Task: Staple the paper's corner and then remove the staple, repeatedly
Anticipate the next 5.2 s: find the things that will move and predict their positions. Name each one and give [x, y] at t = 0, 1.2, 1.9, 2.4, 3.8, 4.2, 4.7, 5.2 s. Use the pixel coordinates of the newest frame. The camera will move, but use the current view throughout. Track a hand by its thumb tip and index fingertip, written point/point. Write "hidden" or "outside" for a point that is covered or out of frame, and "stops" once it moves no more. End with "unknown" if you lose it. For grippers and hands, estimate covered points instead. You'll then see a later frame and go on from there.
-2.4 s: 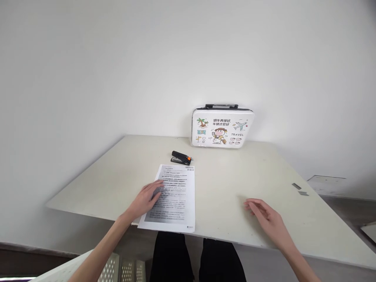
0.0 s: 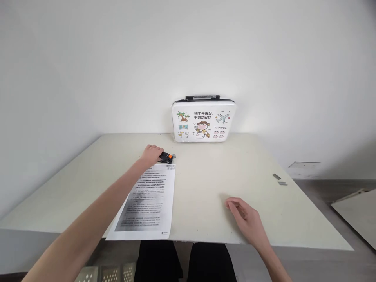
black stapler with orange button: [164, 157] [222, 202] [220, 202] stops
silver strip of staples: hidden [175, 157] [175, 157] [175, 157] [167, 159] [162, 165] [179, 187] [197, 208]
left hand: [165, 157]/[164, 155] [221, 207]/[218, 200] [207, 206]/[202, 204] [193, 209]/[193, 202] [168, 158]/[168, 162] [164, 159]/[163, 161] [180, 187]/[183, 184] [196, 205]/[199, 203]
right hand: [231, 204]/[227, 205] [236, 200]/[229, 197] [237, 200]/[227, 199] [234, 201]/[228, 198] [233, 200]/[226, 198] [233, 201]/[226, 199] [235, 203]/[228, 201] [236, 203]/[229, 203]

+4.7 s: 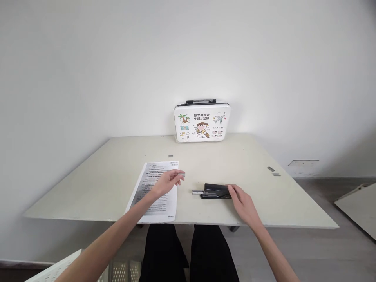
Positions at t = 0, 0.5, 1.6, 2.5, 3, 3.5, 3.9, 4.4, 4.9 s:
silver strip of staples: [181, 175] [197, 190] [197, 191] hidden hidden hidden hidden hidden hidden
left hand: [182, 176]/[185, 175] [197, 190]/[199, 190] [194, 194]/[195, 192] [209, 197]/[204, 196] [205, 196]/[201, 192] [172, 155]/[172, 154] [172, 156]/[173, 159] [166, 158]/[168, 157] [166, 164]/[168, 164]
right hand: [230, 188]/[225, 188] [231, 187]/[226, 189] [231, 187]/[226, 189] [224, 196]/[223, 189] stops

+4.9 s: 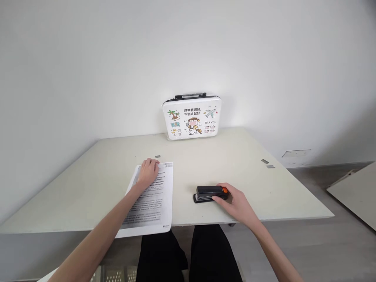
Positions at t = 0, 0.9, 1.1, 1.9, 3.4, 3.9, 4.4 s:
printed paper sheets: [148, 197] [157, 226] [158, 227] [167, 238] [182, 238] stops
left hand: [156, 165]/[159, 164] [171, 180]/[176, 179] [172, 180]/[176, 180] [178, 189]/[186, 190] [198, 205]/[197, 193] [199, 205]/[196, 190] [199, 205]/[196, 189]
right hand: [215, 195]/[216, 189] [214, 196]/[216, 190] [215, 197]/[216, 191] [215, 197]/[216, 191] [216, 193]/[215, 189] [195, 171]/[195, 178] [191, 174]/[193, 180]

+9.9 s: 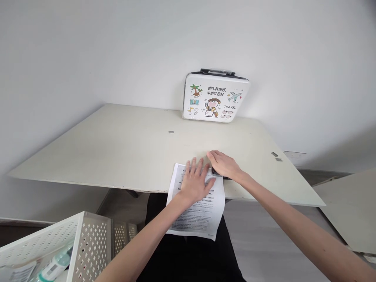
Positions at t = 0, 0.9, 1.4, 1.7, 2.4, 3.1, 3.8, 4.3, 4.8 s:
black stapler with orange button: [222, 172] [222, 170] [232, 171] [238, 167] [240, 166] [248, 163] [258, 158] [252, 159] [199, 158]
printed paper sheets: [196, 201] [194, 201] [184, 200] [184, 194] [189, 190] [196, 175] [241, 153] [249, 158] [249, 158]
left hand: [215, 179]/[209, 163] [213, 179]/[208, 163] [204, 172]/[199, 158] [202, 162]/[197, 151] [172, 184]/[179, 167] [176, 182]/[181, 163] [232, 161]/[227, 149] [206, 165]/[206, 152] [172, 158]/[171, 152]
right hand: [209, 154]/[207, 158] [209, 154]/[206, 155] [233, 175]/[232, 169] [239, 170]/[239, 167] [239, 171]/[240, 167] [246, 168]/[247, 167] [257, 165]/[256, 162] [249, 165]/[249, 163] [200, 162]/[199, 158]

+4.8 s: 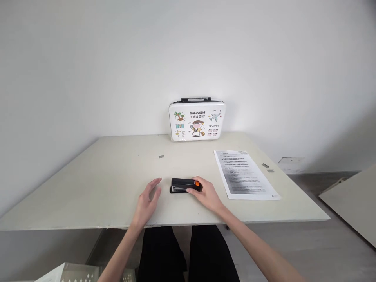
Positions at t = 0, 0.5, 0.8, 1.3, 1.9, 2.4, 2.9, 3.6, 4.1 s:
black stapler with orange button: [186, 186] [184, 186] [183, 185] [185, 192] [192, 201] [183, 184] [154, 164] [153, 160] [153, 160]
silver strip of staples: hidden hidden hidden hidden [167, 192] [155, 197] [143, 201] [168, 193] [274, 173]
left hand: [161, 188]/[161, 181] [159, 188]/[160, 183] [158, 188]/[159, 182] [152, 185]/[158, 184] [159, 193]/[165, 188] [170, 194]/[171, 184] [142, 190]/[147, 185] [163, 183]/[171, 182] [165, 186]/[165, 185]
right hand: [189, 189]/[190, 184] [197, 179]/[191, 178] [196, 180]/[190, 178] [195, 196]/[189, 190] [210, 203]/[196, 202] [189, 187]/[188, 181] [156, 166]/[158, 162] [171, 195]/[171, 193] [272, 175]/[272, 174]

